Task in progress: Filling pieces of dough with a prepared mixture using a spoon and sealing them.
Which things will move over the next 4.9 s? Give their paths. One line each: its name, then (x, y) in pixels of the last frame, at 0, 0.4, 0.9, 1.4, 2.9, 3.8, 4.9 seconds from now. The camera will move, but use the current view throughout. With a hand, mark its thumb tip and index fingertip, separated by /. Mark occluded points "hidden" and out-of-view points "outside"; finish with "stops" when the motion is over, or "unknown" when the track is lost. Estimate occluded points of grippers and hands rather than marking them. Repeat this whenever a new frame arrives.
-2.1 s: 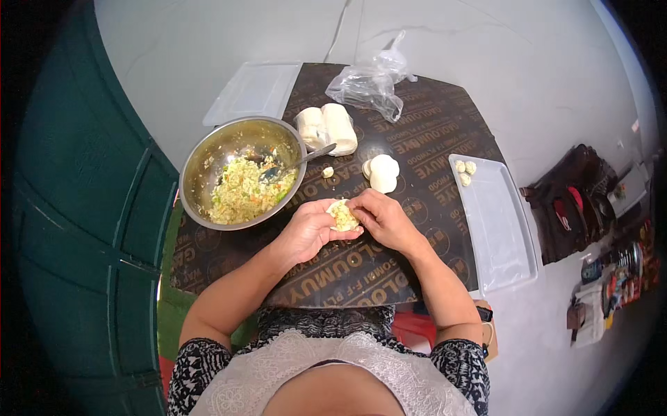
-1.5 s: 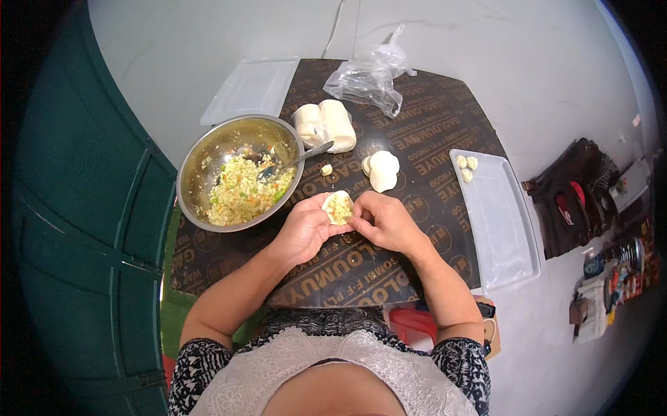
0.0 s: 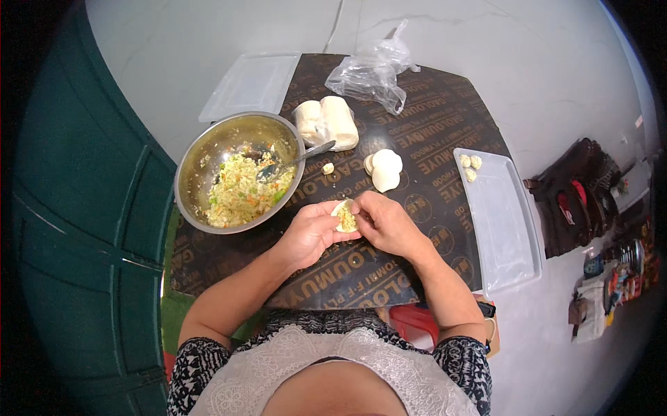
left hand: (339, 217)/(356, 208) (342, 220)/(357, 211) (337, 216)/(354, 208) (336, 211)/(353, 205) (337, 209)/(352, 208) (336, 208)/(350, 204) (339, 213)/(341, 214)
right hand: (359, 219)/(357, 210) (350, 222)/(355, 213) (356, 215)/(358, 209) (358, 220)/(365, 216) (359, 212)/(360, 209) (366, 201)/(365, 198) (348, 218)/(354, 211)

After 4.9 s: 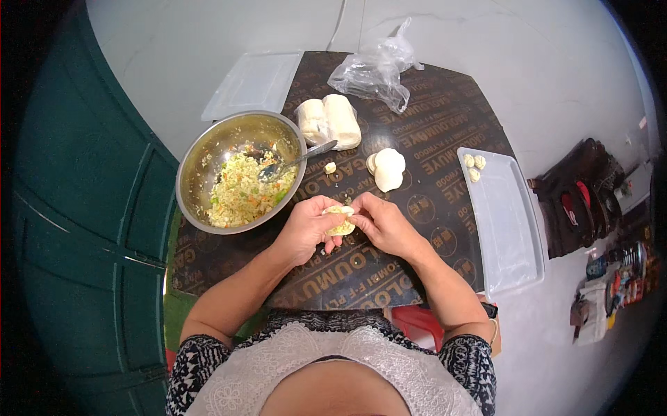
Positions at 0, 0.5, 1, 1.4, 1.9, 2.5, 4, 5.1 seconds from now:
left hand: (341, 213)/(343, 214) (343, 218)/(344, 216) (336, 205)/(343, 208) (341, 213)/(343, 211) (340, 219)/(341, 214) (339, 213)/(340, 213) (332, 211)/(339, 195) (330, 207)/(338, 198)

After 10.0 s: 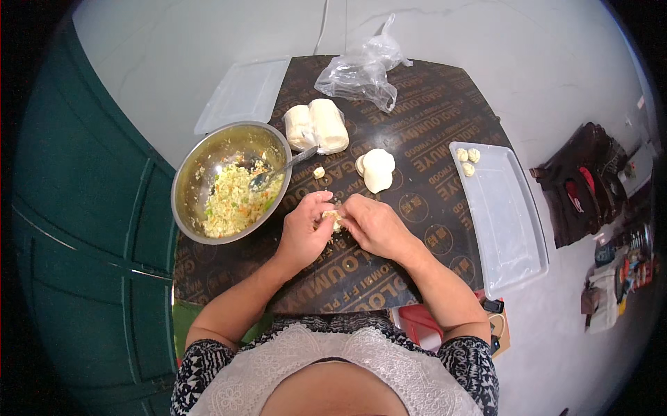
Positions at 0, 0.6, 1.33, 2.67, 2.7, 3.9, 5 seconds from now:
left hand: (327, 213)/(328, 198) (329, 211)/(331, 209) (324, 211)/(327, 203) (329, 217)/(331, 214) (329, 217)/(331, 214) (328, 204)/(337, 197) (327, 209)/(339, 211)

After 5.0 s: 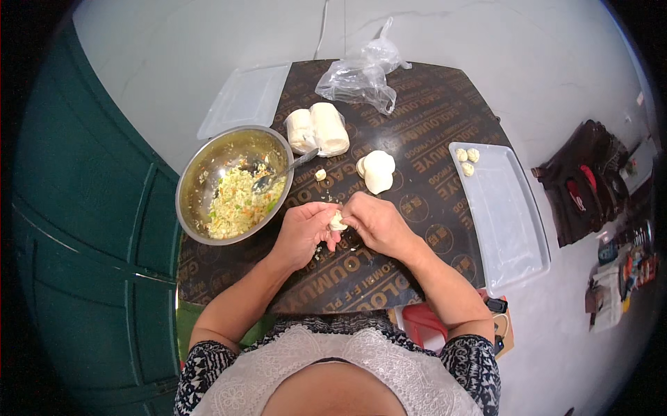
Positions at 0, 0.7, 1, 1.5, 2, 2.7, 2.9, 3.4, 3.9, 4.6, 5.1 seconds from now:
filled dough dumpling: (338, 222) (339, 217) (339, 220) (334, 212) (389, 193) (475, 166) (475, 165) (476, 168) stops
round dough wrapper: (378, 177) (378, 177) (378, 177) (378, 177) (378, 177) (378, 177) (378, 177) (378, 177) (377, 177) (343, 219) (344, 210)
left hand: (329, 209)/(341, 212) (330, 212)/(340, 208) (327, 211)/(339, 214) (325, 204)/(337, 195) (323, 208)/(327, 196) (324, 204)/(331, 205) unknown
right hand: (344, 222)/(349, 217) (347, 211)/(354, 210) (343, 216)/(346, 213) (341, 212)/(340, 193) (390, 198)/(392, 179) (475, 167)/(474, 161) (474, 169)/(477, 161) (463, 168)/(478, 162) (388, 176)/(398, 177) (345, 206)/(344, 207) (354, 196)/(355, 206)

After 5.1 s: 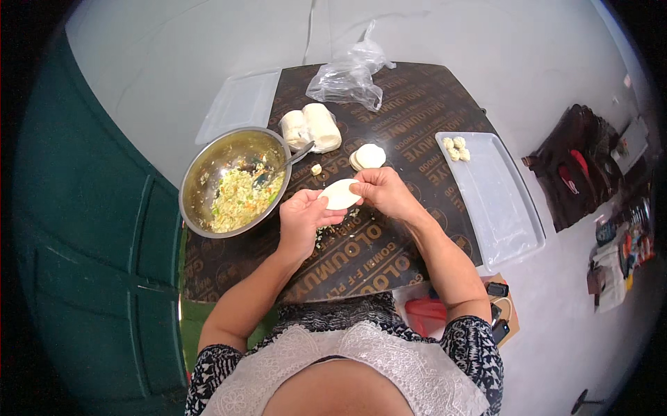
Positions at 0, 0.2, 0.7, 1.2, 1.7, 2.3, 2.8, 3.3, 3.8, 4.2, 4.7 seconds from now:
round dough wrapper: (341, 194) (341, 203) (339, 199) (344, 203) (340, 206) (272, 212) (219, 183) (216, 187) (224, 187) (231, 183) (222, 187)
metal spoon: (285, 164) (285, 164) (285, 164) (285, 164) (285, 164) (285, 164) (259, 145) (280, 162) (276, 150) (257, 164) (269, 165)
left hand: (323, 197)/(327, 195) (333, 201)/(336, 200) (325, 196)/(330, 201) (330, 197)/(334, 197) (337, 203)/(341, 200) (291, 197)/(299, 189) (226, 181)/(229, 180) (217, 178)/(220, 176) (222, 181)/(227, 173) (225, 176)/(228, 167) (218, 182)/(220, 174)
right hand: (349, 186)/(351, 195) (345, 195)/(349, 203) (342, 197)/(345, 197) (348, 186)/(351, 192) (348, 192)/(353, 196) (302, 145)/(300, 151) (279, 139)/(275, 135) (295, 141)/(288, 152) (309, 125)/(298, 132) (288, 157)/(278, 154) (296, 156)/(291, 152)

